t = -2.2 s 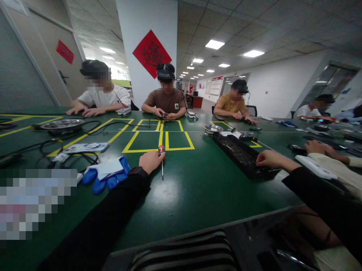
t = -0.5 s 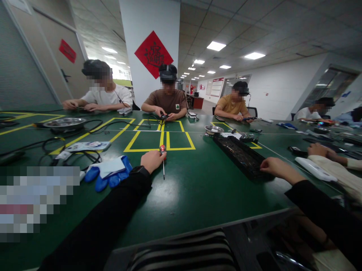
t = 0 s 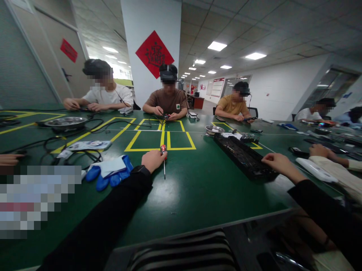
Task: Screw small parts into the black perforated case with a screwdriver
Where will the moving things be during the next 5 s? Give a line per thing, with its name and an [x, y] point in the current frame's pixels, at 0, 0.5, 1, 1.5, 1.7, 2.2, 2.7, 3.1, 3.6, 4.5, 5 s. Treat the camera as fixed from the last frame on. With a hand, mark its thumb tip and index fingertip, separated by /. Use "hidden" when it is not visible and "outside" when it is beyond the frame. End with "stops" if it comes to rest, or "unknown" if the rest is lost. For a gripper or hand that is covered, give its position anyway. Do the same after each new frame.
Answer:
black perforated case: [244, 157] [243, 158] [197, 167] [183, 159] stops
red and black screwdriver: [164, 156] [164, 155] [163, 155] [163, 141] [170, 134] [210, 138] [209, 143] [202, 154] [203, 158] hidden hidden
left hand: [168, 152]/[160, 160] [168, 153]/[160, 159] [165, 150]/[161, 159] [164, 144]/[163, 154] [171, 134]/[171, 144] [166, 141]/[163, 145] [166, 150]/[162, 155] stops
right hand: [262, 160]/[262, 161] [259, 159]/[257, 158] [216, 161]/[213, 161] [200, 156]/[200, 156] [194, 146]/[194, 144] [204, 136]/[204, 135] [204, 147]/[203, 143] [201, 155]/[199, 150] [204, 153]/[199, 150] [175, 146]/[174, 148] [178, 154]/[176, 150]

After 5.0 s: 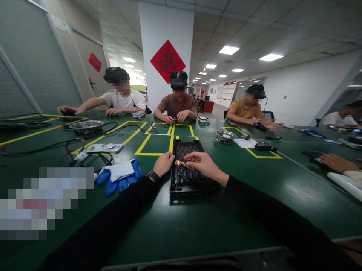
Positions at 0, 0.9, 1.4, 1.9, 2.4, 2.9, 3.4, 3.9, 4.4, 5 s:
small brass-colored part: [181, 163] [187, 184] [185, 189] [185, 188] [185, 188] [185, 188] [185, 188] [185, 188] [184, 189] [190, 188]
right hand: [187, 163]/[185, 158] [194, 179]/[189, 180] [194, 185]/[188, 186] [193, 184]/[188, 185] [193, 185]/[188, 186] [193, 184]/[188, 185] [193, 185]/[188, 185] [194, 185]/[188, 186] [192, 187]/[188, 186] [185, 160]/[184, 159]

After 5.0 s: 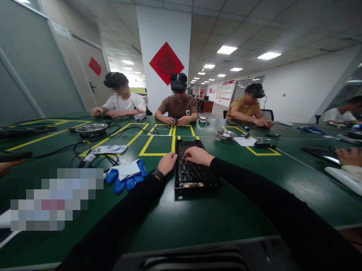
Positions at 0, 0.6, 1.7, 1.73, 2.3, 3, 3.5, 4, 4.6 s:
left hand: [177, 154]/[174, 160] [177, 154]/[174, 160] [186, 158]/[185, 156] [186, 158]/[185, 156] [185, 156]/[185, 156] [186, 157]/[185, 159] [185, 156]/[185, 158] [181, 157]/[184, 155] [178, 157]/[180, 152]
right hand: [187, 159]/[186, 158] [185, 159]/[184, 161] [185, 155]/[186, 156] [185, 155]/[186, 156] [186, 155]/[185, 155] [187, 155]/[186, 155] [187, 156]/[184, 154] [187, 157]/[187, 156] [186, 181]/[183, 182]

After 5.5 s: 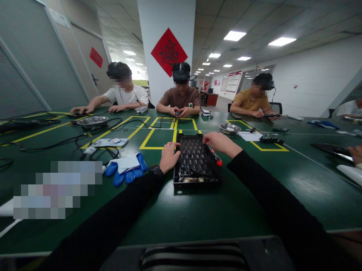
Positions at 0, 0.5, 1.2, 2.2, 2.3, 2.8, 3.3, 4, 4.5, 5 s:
red and black screwdriver: [216, 157] [219, 160] [198, 144] [205, 142] [205, 142] [205, 140] [203, 139] [201, 143] [201, 141] [202, 144]
left hand: [178, 151]/[181, 146] [176, 151]/[181, 147] [192, 156]/[192, 161] [196, 164]/[193, 167] [196, 164]/[192, 168] [196, 165]/[192, 168] [196, 165]/[189, 170] stops
right hand: [209, 144]/[205, 145] [222, 158]/[214, 158] [199, 139]/[193, 141] [200, 144]/[194, 142] [199, 145]/[194, 143] [199, 145]/[193, 144] [198, 146]/[193, 143] [198, 148]/[197, 145] [198, 147]/[195, 146] [200, 146]/[194, 143]

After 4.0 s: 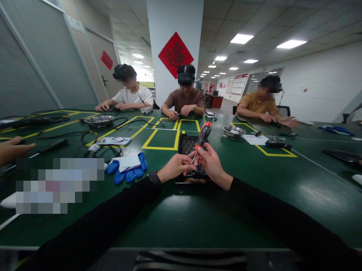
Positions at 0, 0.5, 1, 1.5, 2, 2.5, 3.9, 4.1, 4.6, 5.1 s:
red and black screwdriver: [200, 142] [201, 142] [201, 142] [201, 141] [202, 142] [202, 143] [202, 142] [202, 142] [212, 137] [209, 146]
left hand: [198, 168]/[190, 171] [197, 168]/[188, 172] [197, 167]/[189, 171] [198, 166]/[190, 171] [197, 166]/[190, 171] [197, 166]/[190, 171] [197, 166]/[191, 171] [197, 166]/[192, 171] [182, 148]/[182, 150] [182, 156]/[180, 155]
right hand: [200, 149]/[198, 146] [200, 148]/[197, 148] [202, 148]/[195, 144] [201, 148]/[198, 146] [201, 148]/[198, 146] [200, 148]/[199, 148] [200, 149]/[198, 147] [201, 148]/[199, 147] [210, 138]/[209, 138] [202, 148]/[201, 145]

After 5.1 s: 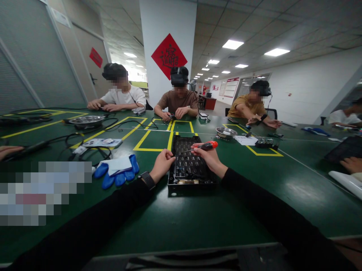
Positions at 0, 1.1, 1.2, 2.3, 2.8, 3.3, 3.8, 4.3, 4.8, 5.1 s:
red and black screwdriver: [202, 148] [207, 147] [207, 147] [212, 145] [212, 158] [212, 161] hidden hidden hidden hidden
left hand: [175, 158]/[173, 156] [179, 156]/[177, 155] [179, 156]/[176, 156] [177, 157]/[176, 157] [179, 157]/[179, 156] [181, 157]/[182, 155] [183, 158]/[184, 157] [184, 161]/[184, 161] stops
right hand: [195, 149]/[194, 146] [202, 147]/[200, 144] [202, 147]/[200, 144] [206, 143]/[204, 140] [213, 157]/[207, 156] [211, 148]/[206, 147] [187, 159]/[187, 160] [188, 162]/[187, 162] [188, 162]/[182, 161] [184, 162]/[182, 161]

